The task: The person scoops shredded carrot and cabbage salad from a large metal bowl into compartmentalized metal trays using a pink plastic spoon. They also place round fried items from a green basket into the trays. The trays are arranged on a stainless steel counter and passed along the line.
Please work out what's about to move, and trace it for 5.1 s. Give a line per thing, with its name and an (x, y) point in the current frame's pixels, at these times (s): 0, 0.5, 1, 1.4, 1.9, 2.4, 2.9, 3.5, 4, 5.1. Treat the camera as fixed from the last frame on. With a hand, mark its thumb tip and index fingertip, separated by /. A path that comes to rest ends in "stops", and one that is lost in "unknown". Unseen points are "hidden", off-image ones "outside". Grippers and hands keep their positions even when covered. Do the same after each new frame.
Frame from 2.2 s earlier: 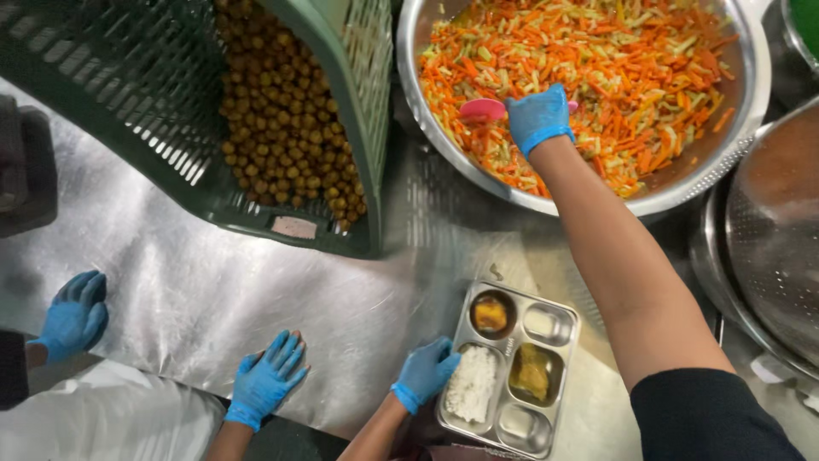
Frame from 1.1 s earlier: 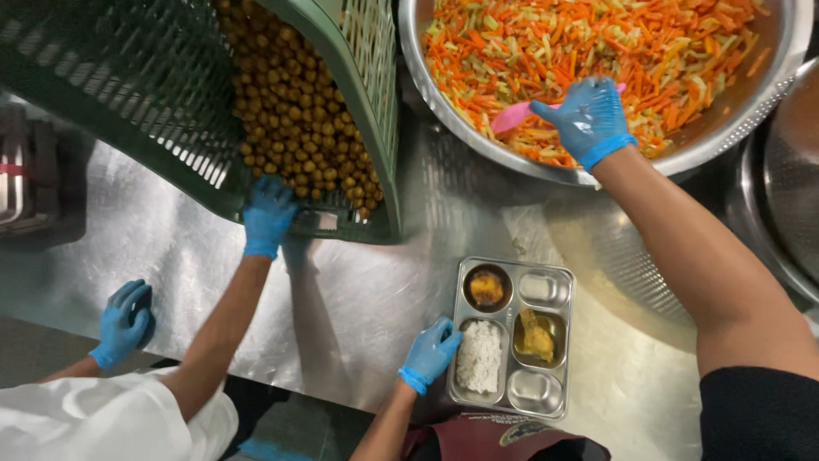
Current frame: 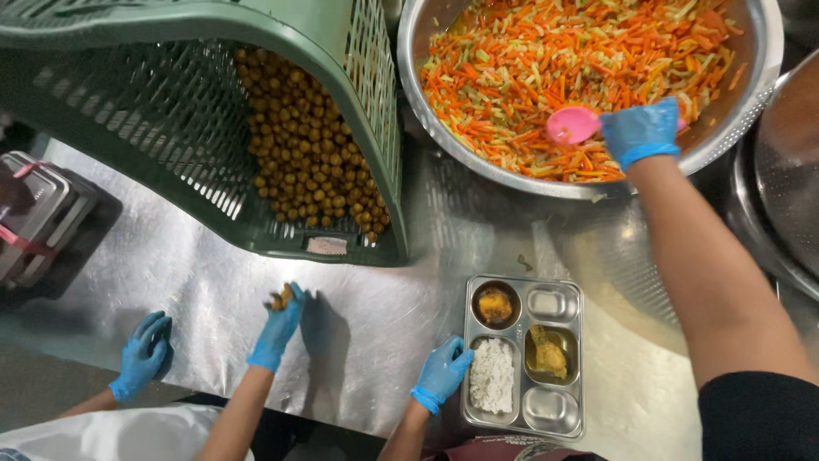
pink plastic spoon: (591, 124) (581, 125) (595, 145) (581, 277) (543, 370) (537, 380) (519, 333) (631, 158) (527, 111) (591, 136)
metal compartment tray: (523, 356) (528, 364) (525, 384) (513, 407) (494, 433) (482, 431) (433, 411) (339, 364) (342, 314) (305, 362)
left hand: (470, 351)/(461, 353) (512, 385)/(517, 381) (496, 365)/(488, 362) (457, 388)/(447, 384) (436, 416)/(425, 414) (423, 418)/(412, 417) (379, 407)/(371, 408) (295, 387)/(285, 372) (427, 335)/(423, 321) (453, 373)/(452, 357)
right hand: (598, 129)/(599, 129) (596, 133)/(599, 126) (615, 154)/(617, 143) (617, 292)/(611, 274) (592, 384)/(560, 369) (588, 401)/(559, 385) (553, 369)/(542, 343) (665, 178)/(656, 172) (539, 114)/(537, 107) (598, 143)/(605, 134)

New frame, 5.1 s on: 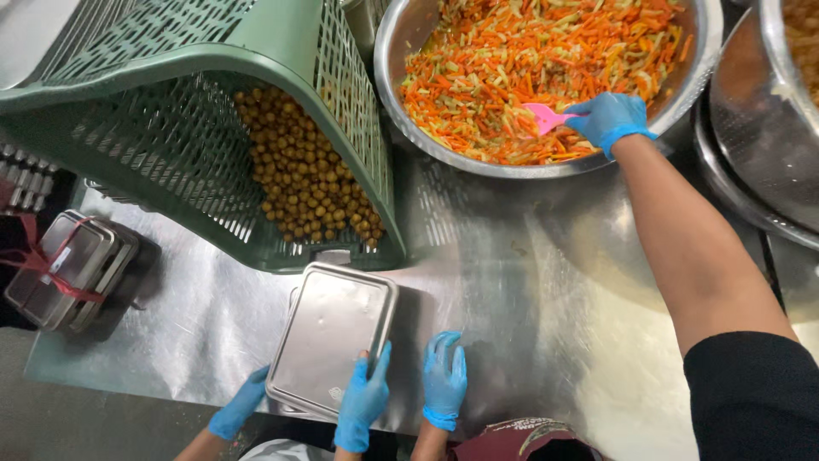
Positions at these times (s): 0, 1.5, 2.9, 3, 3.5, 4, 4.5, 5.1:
pink plastic spoon: (558, 119) (582, 188) outside outside outside outside outside (683, 304)
metal compartment tray: hidden outside (801, 406) (794, 405) (772, 398) (783, 404) stops
left hand: (459, 351)/(456, 336) (517, 410)/(519, 392) (735, 384)/(722, 380) (727, 386)/(716, 383) (722, 389)/(708, 387) (724, 389)/(722, 389) (682, 402)/(681, 402) (596, 397)/(607, 404)
right hand: (565, 124)/(571, 115) (605, 204)/(614, 189) outside outside outside outside outside (700, 357)/(703, 326)

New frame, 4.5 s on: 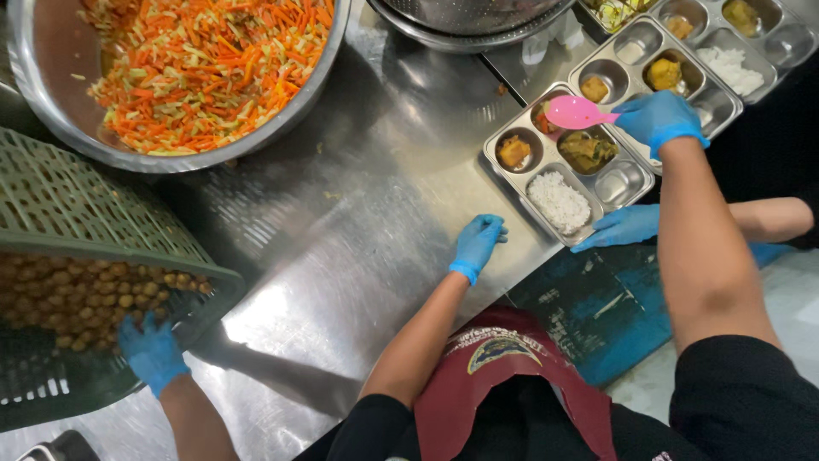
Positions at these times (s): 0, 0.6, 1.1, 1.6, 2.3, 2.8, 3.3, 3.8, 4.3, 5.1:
pink plastic spoon: (592, 115) (448, 147) (282, 73) (281, 66) (272, 73) (266, 83) (268, 84) (268, 83) (267, 92) (267, 63)
metal compartment tray: (568, 165) (568, 165) (568, 165) (568, 165) (487, 200) (352, 292) (310, 347) outside stops
metal compartment tray: (655, 90) (655, 90) (655, 90) (655, 90) (655, 90) (655, 90) (655, 90) (655, 90) (655, 90) (551, 164)
left hand: (501, 215)/(504, 215) (452, 261)/(465, 258) (357, 310)/(366, 297) (458, 222)/(464, 224) (453, 237)/(450, 235) (323, 326)/(320, 325) (390, 355)/(386, 357) (364, 347)/(361, 355) (376, 337)/(379, 342) (493, 195)/(494, 198)
right hand: (606, 117)/(614, 106) (483, 176)/(472, 152) (308, 93)/(298, 76) (287, 72)/(296, 77) (301, 89)/(290, 79) (292, 92)/(290, 88) (297, 95)/(285, 84) (296, 97)/(289, 88) (278, 94)/(291, 98) (297, 77)/(279, 63)

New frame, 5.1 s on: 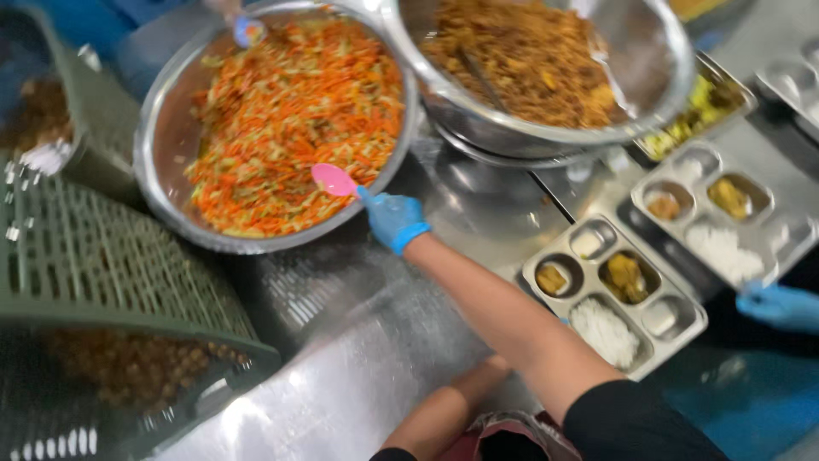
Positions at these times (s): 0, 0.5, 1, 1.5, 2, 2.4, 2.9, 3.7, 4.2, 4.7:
pink plastic spoon: (348, 187) (344, 161) (316, 157) (308, 185) (298, 191) (306, 195) (294, 219) (319, 193) (330, 245) (358, 312)
metal compartment tray: (613, 297) (560, 304) (429, 322) (347, 348) (351, 349) (353, 355) (357, 360) (357, 362) (366, 367) (371, 367)
left hand: (551, 325)/(551, 327) (525, 310)/(527, 303) (388, 342)/(386, 346) (320, 388)/(301, 372) (328, 394)/(310, 380) (335, 405)/(318, 391) (335, 412)/(317, 397) (332, 415)/(314, 399) (429, 403)/(433, 392) (344, 422)/(329, 409)
right hand: (373, 201)/(358, 187) (367, 183)/(361, 163) (330, 146)/(329, 147) (318, 178)/(319, 169) (310, 186)/(316, 175) (323, 187)/(328, 173) (296, 218)/(304, 206) (330, 192)/(335, 178) (351, 237)/(347, 220) (383, 296)/(371, 297)

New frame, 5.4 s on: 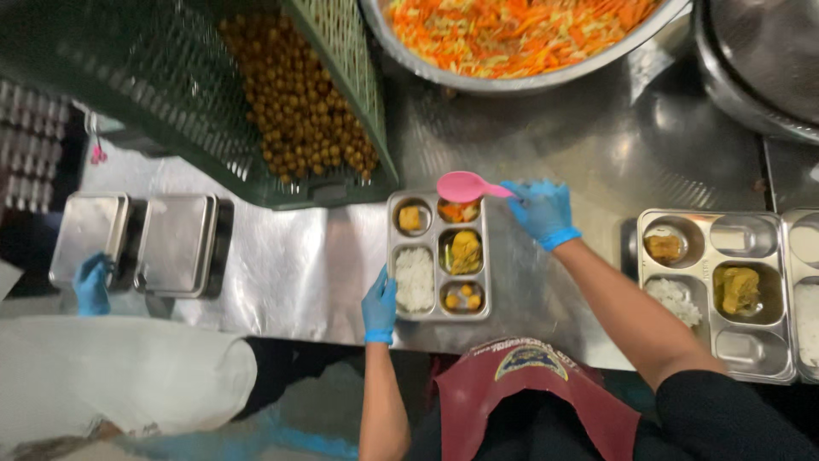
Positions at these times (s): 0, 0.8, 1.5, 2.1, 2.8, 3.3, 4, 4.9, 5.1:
pink plastic spoon: (481, 188) (562, 191) (654, 173) (546, 19) (560, 7) (569, 15) (569, 46) (497, 199) (483, 214)
metal compartment tray: (439, 255) (400, 257) (400, 257) (400, 257) (400, 257) hidden hidden hidden hidden
metal compartment tray: (714, 295) (714, 295) (672, 284) (577, 239) (559, 225) (546, 227) (513, 223) (453, 263) (426, 272)
left hand: (392, 279)/(384, 265) (590, 279)/(588, 270) (618, 276)/(607, 279) (519, 234)/(515, 233) (506, 226)/(504, 221) (496, 231)/(494, 225) (467, 227)/(465, 221) (404, 262)/(402, 258) (377, 269)/(371, 263)
right hand: (509, 201)/(503, 188) (599, 230)/(593, 208) (685, 219)/(692, 198) (562, 11)/(557, 4) (579, 7)/outside (593, 16)/(602, 4) (611, 52)/(612, 35) (541, 213)/(524, 202) (511, 232)/(510, 216)

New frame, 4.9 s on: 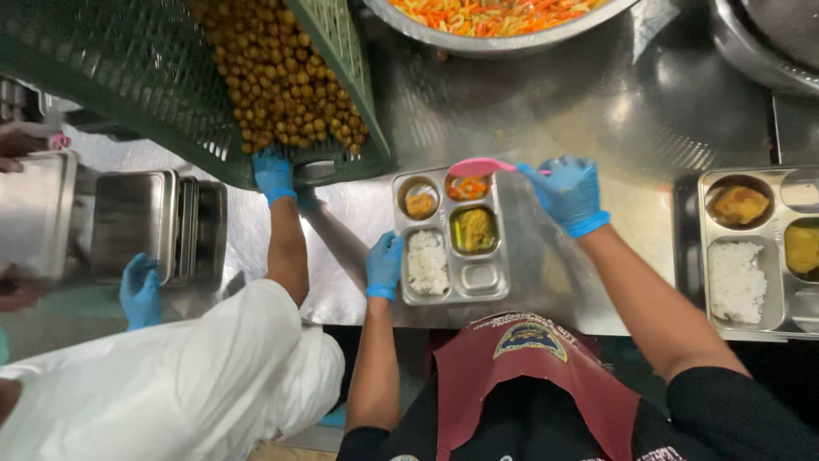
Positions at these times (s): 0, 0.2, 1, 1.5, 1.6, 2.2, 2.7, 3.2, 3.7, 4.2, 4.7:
pink plastic spoon: (494, 165) (480, 182) (610, 202) (715, 229) (728, 199) outside outside outside outside outside outside
metal compartment tray: (450, 234) (423, 245) (272, 212) (272, 212) (272, 212) (272, 212) (272, 212) hidden hidden hidden hidden
metal compartment tray: (772, 252) (772, 252) (772, 252) (778, 245) (752, 242) (512, 188) (488, 177) (483, 182) stops
left hand: (399, 236)/(396, 231) (371, 244)/(365, 238) (592, 278)/(591, 274) (711, 256)/(700, 260) (685, 252)/(677, 253) (457, 204)/(452, 205) (439, 198)/(434, 199) (435, 200)/(432, 201) (434, 201)/(429, 202) (433, 201)/(429, 202) (474, 217)/(476, 207)
right hand: (540, 179)/(522, 168) (509, 200)/(507, 183) (638, 249)/(635, 226) (726, 282)/(733, 260) (742, 250)/(754, 228) outside outside outside outside outside outside

